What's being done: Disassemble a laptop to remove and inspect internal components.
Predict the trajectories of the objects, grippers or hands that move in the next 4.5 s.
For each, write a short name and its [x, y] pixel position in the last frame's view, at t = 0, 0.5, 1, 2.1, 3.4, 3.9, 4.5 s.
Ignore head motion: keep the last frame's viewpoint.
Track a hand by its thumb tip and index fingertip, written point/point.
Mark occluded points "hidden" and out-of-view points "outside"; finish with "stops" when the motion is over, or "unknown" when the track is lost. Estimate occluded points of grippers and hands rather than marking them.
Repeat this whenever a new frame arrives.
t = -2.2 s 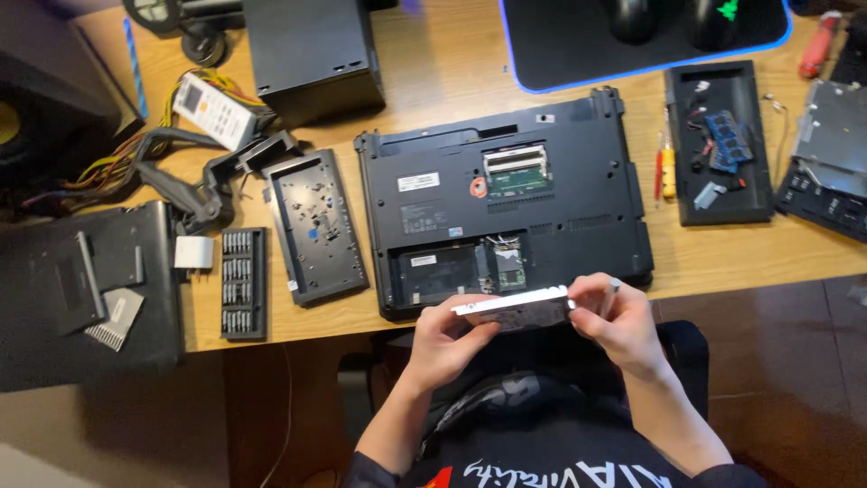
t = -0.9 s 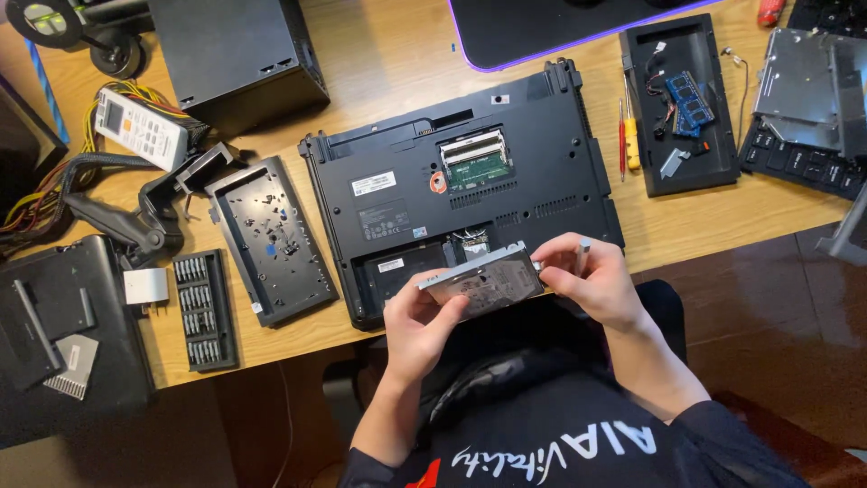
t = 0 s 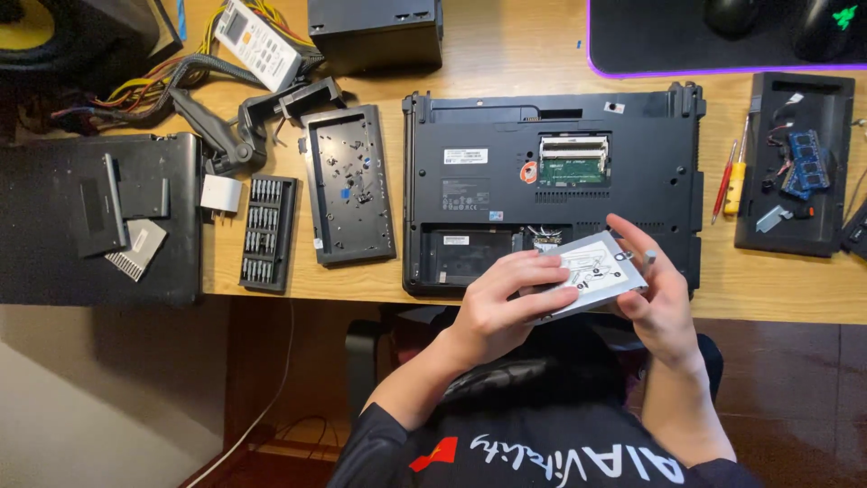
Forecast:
silver laptop hard drive in caddy: [585, 275] [583, 280] [584, 286] [541, 266] [377, 232] [280, 222] [578, 215]
silver precision screwdriver handle: [648, 260] [643, 264] [657, 288] [665, 266] [603, 228] [610, 236] [664, 217]
left hand: [561, 303]/[573, 291] [556, 305]/[571, 298] [575, 338]/[579, 264] [506, 273]/[574, 249] [381, 266]/[367, 222] [287, 249]/[263, 218] [550, 249]/[553, 210]
right hand: [630, 300]/[618, 223] [623, 304]/[597, 223] [604, 328]/[622, 230] [631, 268]/[631, 244] [573, 239]/[559, 226] [579, 237]/[568, 232] [618, 237]/[620, 219]

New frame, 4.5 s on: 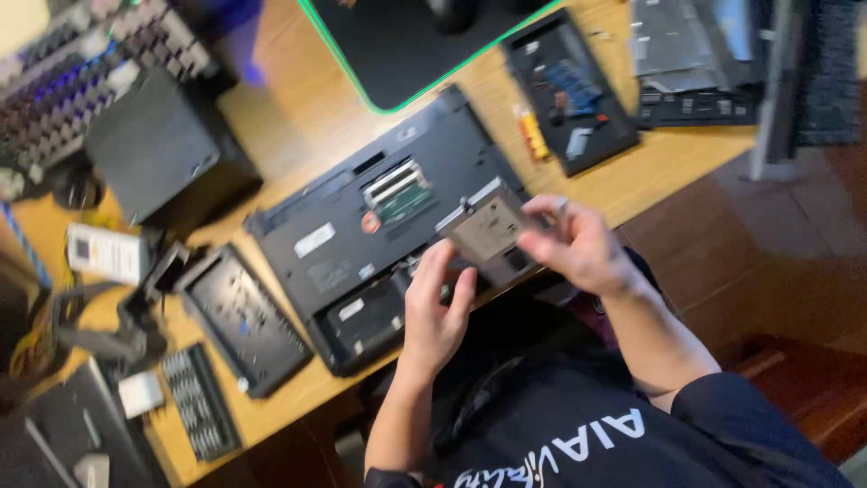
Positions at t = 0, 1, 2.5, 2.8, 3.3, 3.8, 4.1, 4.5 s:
silver laptop hard drive in caddy: [493, 230] [792, 77] stops
silver precision screwdriver handle: [558, 210] hidden hidden [670, 305] hidden hidden hidden hidden
left hand: [469, 270]/[460, 236] [406, 310]/[411, 296] [376, 409]/[348, 387] [356, 396]/[314, 389] [352, 407]/[306, 397] [357, 405]/[310, 405] stops
right hand: [527, 240]/[525, 223] [813, 155]/[765, 162] [667, 284]/[663, 284] [656, 320]/[658, 320] [642, 311]/[648, 311] [630, 320]/[637, 304] [633, 304]/[637, 308] [640, 318]/[639, 314]

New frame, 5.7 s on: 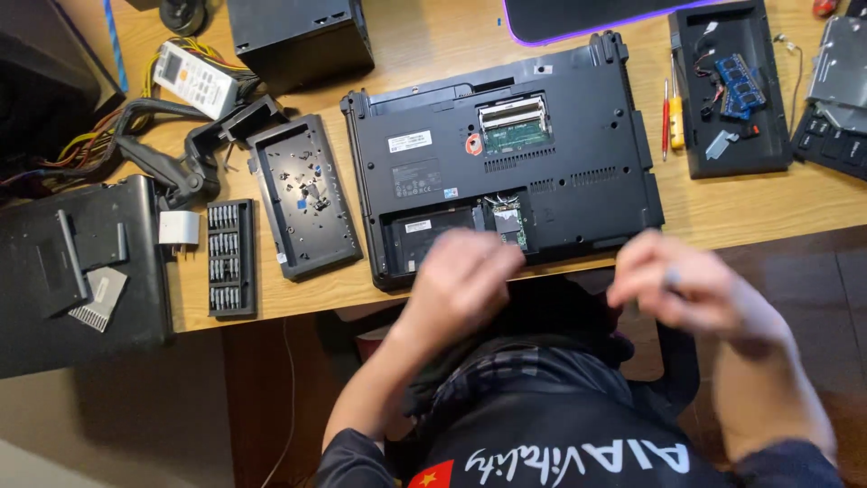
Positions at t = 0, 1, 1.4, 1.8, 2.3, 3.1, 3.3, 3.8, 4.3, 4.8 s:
silver precision screwdriver handle: [669, 281] [640, 169] [643, 155] [678, 126] [658, 183] [572, 176] [557, 189] [557, 259] [542, 245] [543, 186]
small metal screwdriver bit: hidden [601, 223] [593, 205] [599, 140] [589, 183] [526, 215] [516, 217] [492, 261] [399, 246] [428, 253]
left hand: [505, 283]/[519, 263] [455, 253]/[466, 242] [464, 253]/[472, 246] [468, 256]/[472, 242] [473, 273]/[472, 257] [457, 225]/[453, 195] [461, 228]/[463, 208] [496, 268]/[488, 254] [386, 254]/[380, 253] [162, 287]/[152, 286]
right hand: [638, 299]/[621, 296] [626, 158]/[619, 182] [627, 147]/[619, 170] [659, 132]/[638, 150] [647, 175]/[628, 183] [550, 189]/[547, 189] [533, 204]/[529, 199] [552, 265]/[541, 254] [555, 262]/[537, 243] [560, 200]/[558, 189]

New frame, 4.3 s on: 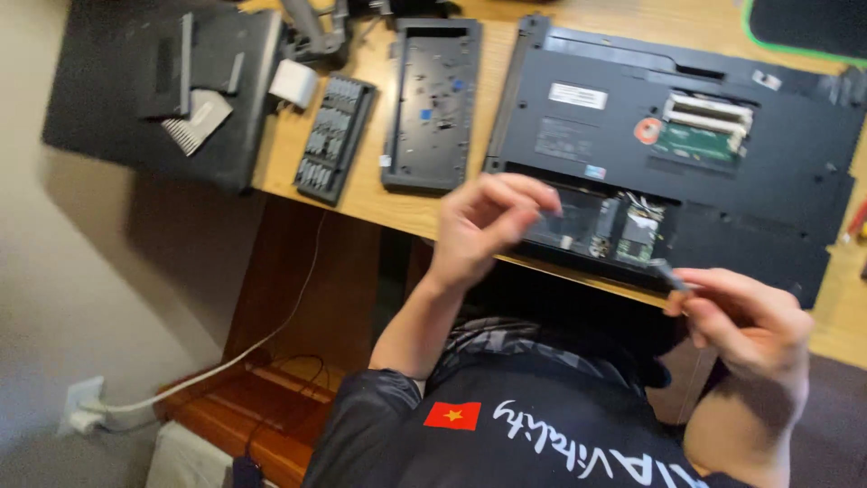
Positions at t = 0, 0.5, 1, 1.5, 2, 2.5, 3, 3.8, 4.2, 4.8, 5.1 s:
silver precision screwdriver handle: [677, 283] [708, 224] [693, 263] [675, 309] [854, 300] [866, 308] outside [664, 282] [701, 283] [784, 303] [823, 300]
black screwdriver bit case: [333, 138] [333, 138] [333, 138] [333, 138] [348, 134] [506, 207] [632, 247] [651, 248] [644, 254] [662, 301] [686, 239]
small metal screwdriver bit: [553, 214] [576, 235] [598, 255] [619, 274] [770, 262] [777, 267] [778, 274] [695, 267] [655, 264] hidden hidden
left hand: [533, 215]/[528, 212] [286, 144]/[279, 138] [430, 205]/[426, 200] [584, 262]/[592, 252] [377, 150]/[339, 122] [523, 254]/[509, 161] [627, 240]/[644, 215] [639, 288]/[655, 203] [641, 271]/[651, 205] [648, 311]/[674, 229] [600, 257]/[655, 219]
right hand: [682, 308]/[673, 280] [721, 247]/[724, 235] [683, 264]/[688, 236] [651, 290]/[649, 274] [789, 273]/[793, 260] [795, 279]/[801, 265] [800, 283]/[808, 275] [656, 278]/[649, 262] [663, 272]/[676, 261] [732, 266]/[748, 219] [750, 264]/[787, 205]

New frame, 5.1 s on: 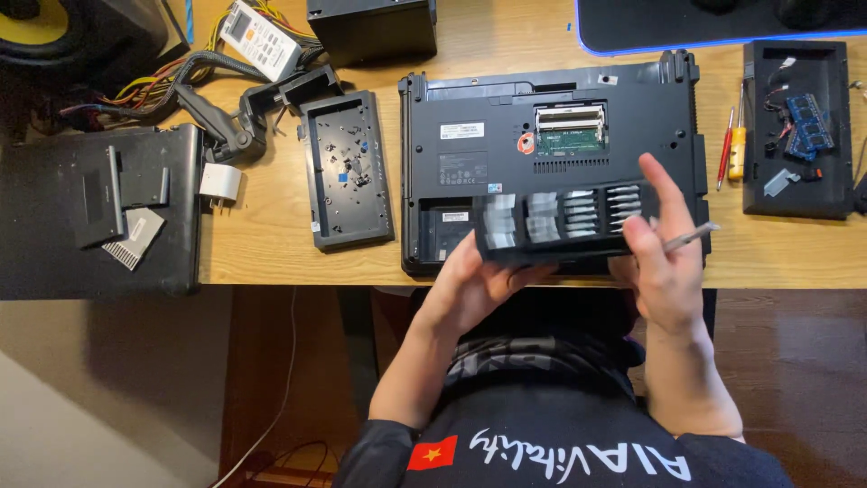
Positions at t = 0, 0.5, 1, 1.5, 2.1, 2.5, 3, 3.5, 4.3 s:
silver precision screwdriver handle: [685, 239] [627, 261] [576, 293] [545, 300] [561, 285] [628, 273] [651, 258] [641, 259] [604, 305]
black screwdriver bit case: [566, 220] [542, 199] [517, 176] [490, 185] [504, 185] [533, 188] [345, 192] [254, 227] [287, 214]
small metal screwdriver bit: hidden hidden hidden hidden hidden [567, 241] [600, 221] [582, 226] [542, 292]
left hand: [491, 253]/[533, 209] [540, 251]/[533, 202] [531, 238]/[524, 192] [515, 253]/[496, 204] [522, 247]/[504, 202] [534, 247]/[527, 200] [342, 230]/[336, 198] [252, 251]/[224, 230] [537, 302]/[539, 283]
right hand: [622, 225]/[633, 170] [573, 258]/[588, 216] [550, 260]/[555, 230] [531, 270]/[535, 242] [538, 265]/[538, 235] [580, 252]/[577, 237] [606, 227]/[602, 207] [597, 227]/[590, 215] [554, 297]/[551, 283]

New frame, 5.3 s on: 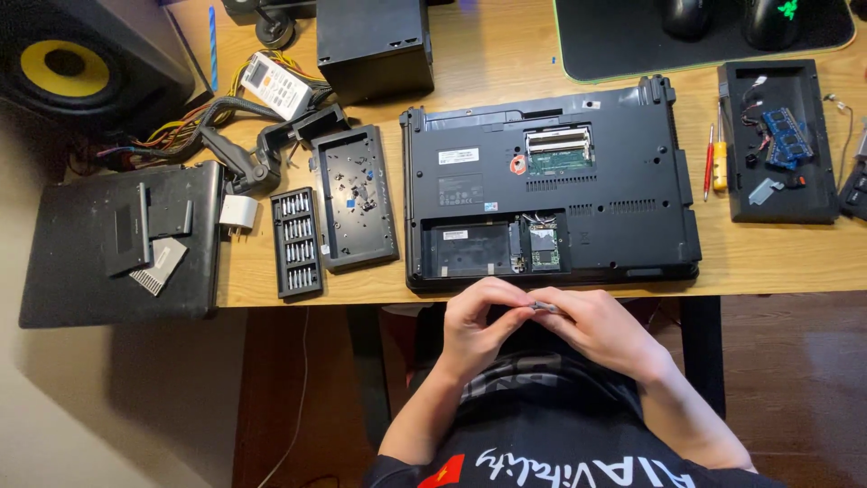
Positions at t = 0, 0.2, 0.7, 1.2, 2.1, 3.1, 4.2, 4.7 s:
silver precision screwdriver handle: [547, 309] [545, 309] [545, 309] [543, 307] [548, 309] [592, 210] hidden hidden
small metal screwdriver bit: hidden hidden hidden hidden [525, 308] [554, 222] hidden hidden
left hand: [528, 311]/[521, 303] [529, 312]/[522, 303] [526, 310]/[519, 302] [530, 311]/[520, 301] [533, 317]/[529, 300] [543, 281]/[543, 257] [539, 279]/[542, 256] [545, 280]/[543, 244]
right hand: [536, 317]/[529, 300] [537, 320]/[529, 300] [539, 321]/[530, 300] [539, 318]/[531, 297] [557, 311]/[550, 301] [583, 217]/[587, 207] [544, 207]/[557, 181] [547, 212]/[548, 192]

